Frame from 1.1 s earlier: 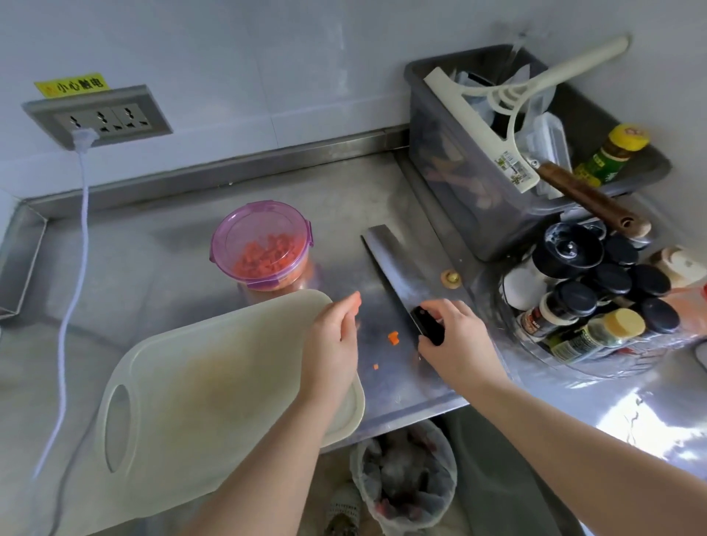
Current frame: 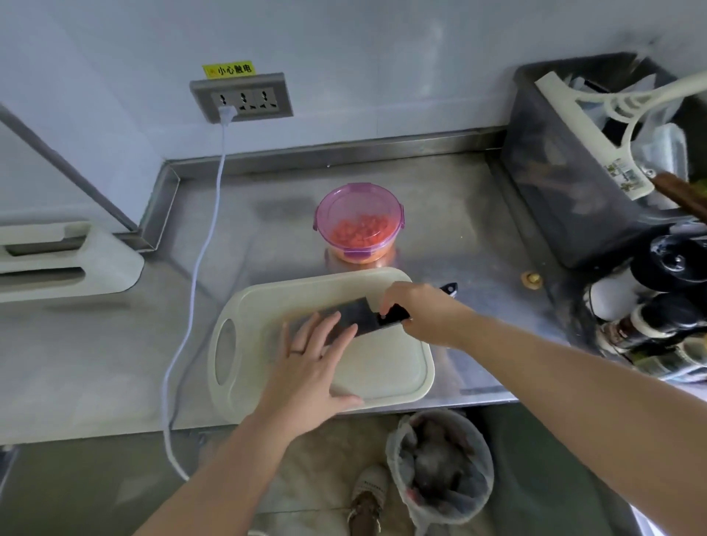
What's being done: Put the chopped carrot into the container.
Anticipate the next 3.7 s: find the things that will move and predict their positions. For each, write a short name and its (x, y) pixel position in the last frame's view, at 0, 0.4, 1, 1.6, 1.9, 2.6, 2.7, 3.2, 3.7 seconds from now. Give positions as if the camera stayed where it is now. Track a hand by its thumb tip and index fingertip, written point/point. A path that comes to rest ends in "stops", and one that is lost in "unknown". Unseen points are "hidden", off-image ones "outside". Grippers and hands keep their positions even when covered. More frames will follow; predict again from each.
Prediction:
round carrot top end: (531, 280) (513, 297) (484, 326) (479, 366) (479, 368) (481, 376) (482, 376) (492, 387) (480, 415)
small orange carrot scrap: (466, 324) (466, 324) (466, 324) (459, 363) (459, 366) (465, 384) (467, 386) hidden hidden
left hand: (361, 410)/(349, 334) (359, 389)/(357, 325) (389, 368)/(395, 322) (436, 338)/(445, 328) (452, 312)/(475, 310) (475, 331)/(495, 332) (481, 334)/(505, 337) (501, 339)/(524, 367) (487, 363)/(525, 387)
right hand: (415, 311)/(380, 309) (487, 275)/(490, 258) (499, 297)/(479, 284) (485, 331)/(460, 335) (538, 343)/(511, 333) (543, 415)/(529, 406) (503, 415)/(475, 404) (477, 409)/(454, 415) (478, 402)/(457, 413)

